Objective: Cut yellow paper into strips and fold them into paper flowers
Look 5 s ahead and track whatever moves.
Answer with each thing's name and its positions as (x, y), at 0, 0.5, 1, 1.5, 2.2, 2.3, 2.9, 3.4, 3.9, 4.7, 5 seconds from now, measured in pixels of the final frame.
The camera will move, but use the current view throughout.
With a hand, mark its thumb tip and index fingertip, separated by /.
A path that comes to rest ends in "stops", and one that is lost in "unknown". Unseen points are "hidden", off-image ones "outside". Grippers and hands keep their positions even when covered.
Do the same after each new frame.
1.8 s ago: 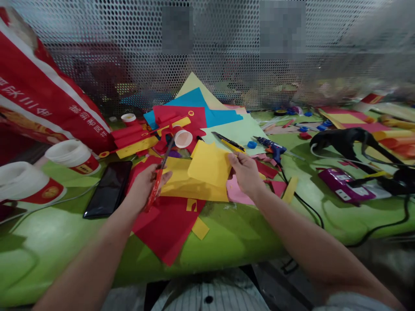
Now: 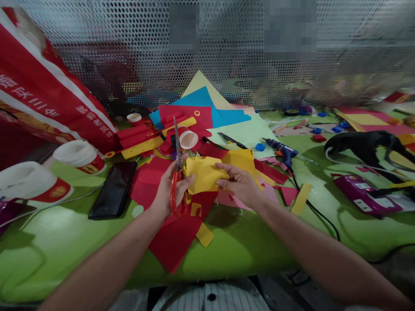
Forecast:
scissors with yellow and red handles: (178, 171) (172, 170) (175, 173) (174, 174) (171, 172) (171, 172) (174, 170) (182, 172) (181, 179) stops
small notched yellow paper: (205, 175) (205, 172) (207, 170) (204, 172) (202, 170) (203, 171) (198, 180) (200, 179) (192, 196) stops
large rectangular yellow paper: (239, 162) (239, 162) (239, 162) (239, 162) (239, 162) (239, 162) (239, 162) (239, 162) (239, 162) (223, 171) (225, 171)
left hand: (199, 176)/(188, 158) (190, 168)/(184, 163) (192, 165)/(186, 171) (193, 171)/(187, 172) (190, 177)/(180, 166) (191, 178)/(181, 165) (193, 178)/(186, 168) (181, 184)/(184, 166) (179, 189)/(183, 178) (179, 189)/(180, 180) (181, 188)/(182, 175)
right hand: (216, 183)/(213, 168) (219, 173)/(220, 168) (223, 176)/(218, 173) (218, 182)/(212, 179) (224, 171)/(225, 170) (225, 170)/(228, 169) (211, 182)/(211, 179) (211, 187)/(206, 172) (205, 197)/(199, 178) (213, 206)/(205, 188) (214, 200)/(206, 189)

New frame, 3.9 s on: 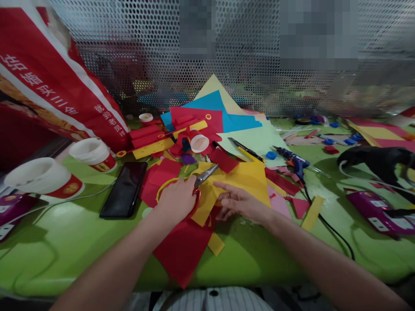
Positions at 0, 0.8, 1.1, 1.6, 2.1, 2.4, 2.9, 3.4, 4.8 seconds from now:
scissors with yellow and red handles: (195, 183) (192, 183) (195, 182) (182, 185) stops
small notched yellow paper: (206, 199) (206, 199) (206, 199) (208, 194) (209, 189) (203, 193) (189, 203) stops
large rectangular yellow paper: (241, 181) (239, 179) (240, 179) (240, 174) (246, 157) (228, 189) stops
left hand: (191, 193)/(194, 181) (190, 192)/(191, 183) (192, 192)/(193, 179) (205, 203)/(212, 189) (207, 192)/(200, 186) (215, 211)/(219, 206) (213, 206)/(205, 214) (208, 204)/(200, 212) (208, 215)/(222, 209)
right hand: (219, 204)/(210, 183) (224, 212)/(216, 193) (225, 206)/(216, 194) (247, 192)/(230, 189) (272, 180)/(255, 171) (233, 214)/(224, 211) (246, 207)/(245, 212) (245, 203)/(253, 212) (244, 210)/(241, 212)

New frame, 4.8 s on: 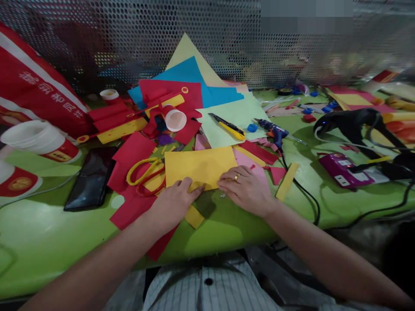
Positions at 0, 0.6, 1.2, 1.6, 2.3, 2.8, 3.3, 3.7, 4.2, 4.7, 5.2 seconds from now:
left hand: (185, 195)/(202, 187) (195, 188)/(192, 188) (194, 173)/(187, 176) (195, 174)/(187, 176) (196, 185)/(200, 178) (208, 195)/(200, 181) (207, 196)/(201, 181) (206, 195)/(200, 185) (195, 192)/(192, 186) (183, 190)/(174, 196) (188, 194)/(195, 191)
right hand: (220, 185)/(219, 188) (221, 180)/(219, 183) (218, 172)/(217, 175) (216, 173)/(215, 174) (215, 174)/(215, 175) (216, 173)/(216, 175) (216, 172)/(217, 173) (212, 188)/(205, 184) (230, 185)/(222, 183) (228, 183)/(223, 184) (230, 185)/(219, 185)

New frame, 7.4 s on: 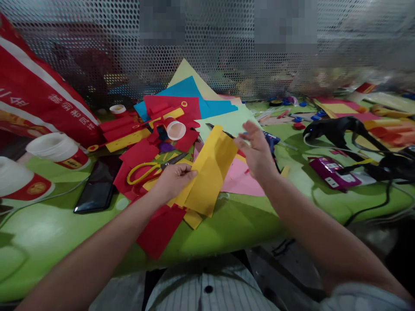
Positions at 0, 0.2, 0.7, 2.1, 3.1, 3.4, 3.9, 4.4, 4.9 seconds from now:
large rectangular yellow paper: (209, 171) (203, 195) (206, 197) (189, 166) (185, 191) (182, 189) stops
yellow and black utility knife: (222, 131) (222, 131) (222, 131) hidden (221, 132) (227, 127) (253, 179) (248, 186) (247, 185)
left hand: (197, 175)/(192, 182) (202, 178)/(198, 186) (193, 186)/(186, 196) (186, 191)/(183, 192) (196, 213)/(208, 205) (205, 200)/(201, 202) (200, 196)/(218, 191) stops
right hand: (232, 140)/(234, 125) (208, 168)/(204, 172) unknown

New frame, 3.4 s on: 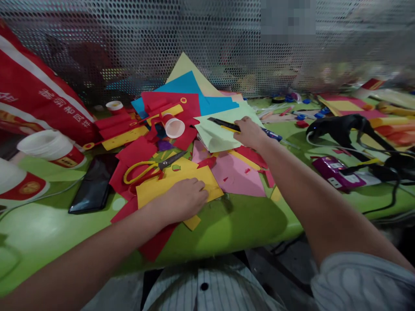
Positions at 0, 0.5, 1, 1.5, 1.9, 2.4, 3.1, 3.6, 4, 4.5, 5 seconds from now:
yellow and black utility knife: (227, 125) (254, 180) (248, 186) (247, 186) (247, 187) (251, 192) (244, 194) (242, 196) (238, 197) (235, 200) (230, 201)
left hand: (203, 201)/(200, 203) (198, 197)/(217, 192) (197, 196)/(217, 192) (197, 196)/(217, 192) (196, 196)/(216, 192) (194, 198)/(216, 193) (197, 198)/(217, 193) (197, 196)/(216, 193) (198, 196)/(216, 193) (198, 196)/(217, 193) (202, 194)/(216, 192)
right hand: (235, 134)/(232, 126) (261, 186)/(251, 174) (256, 191)/(246, 181) (256, 190)/(245, 180) (254, 191)/(243, 181) (259, 196)/(244, 186) (255, 198)/(242, 189) (252, 201)/(239, 191) (248, 202)/(235, 192) (244, 204)/(232, 194) (241, 205)/(229, 193)

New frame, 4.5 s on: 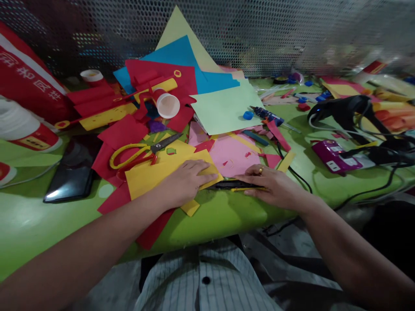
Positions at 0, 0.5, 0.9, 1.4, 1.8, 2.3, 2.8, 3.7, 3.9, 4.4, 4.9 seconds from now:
large rectangular yellow paper: (173, 175) (174, 175) (177, 172) (177, 176) (178, 176) (177, 176) (176, 176) (181, 169) stops
yellow and black utility knife: (235, 184) (229, 185) (226, 184) (223, 186) (220, 188) (213, 189) (209, 192) (216, 185) (214, 185) (210, 188) (204, 191)
left hand: (194, 181)/(214, 178) (198, 179)/(213, 177) (182, 191)/(197, 191) (175, 194)/(195, 190) (176, 193)/(196, 189) (176, 193)/(196, 189) (177, 192)/(195, 189) (192, 183)/(200, 179) (177, 194)/(188, 187) (175, 194)/(190, 187) (173, 193)/(190, 184)
right hand: (243, 189)/(230, 178) (239, 189)/(227, 178) (236, 189)/(224, 178) (232, 190)/(222, 181) (230, 191)/(220, 183) (226, 193)/(216, 184) (222, 196)/(212, 187) (227, 187)/(216, 178) (224, 187)/(213, 179) (222, 190)/(211, 183) (217, 195)/(205, 185)

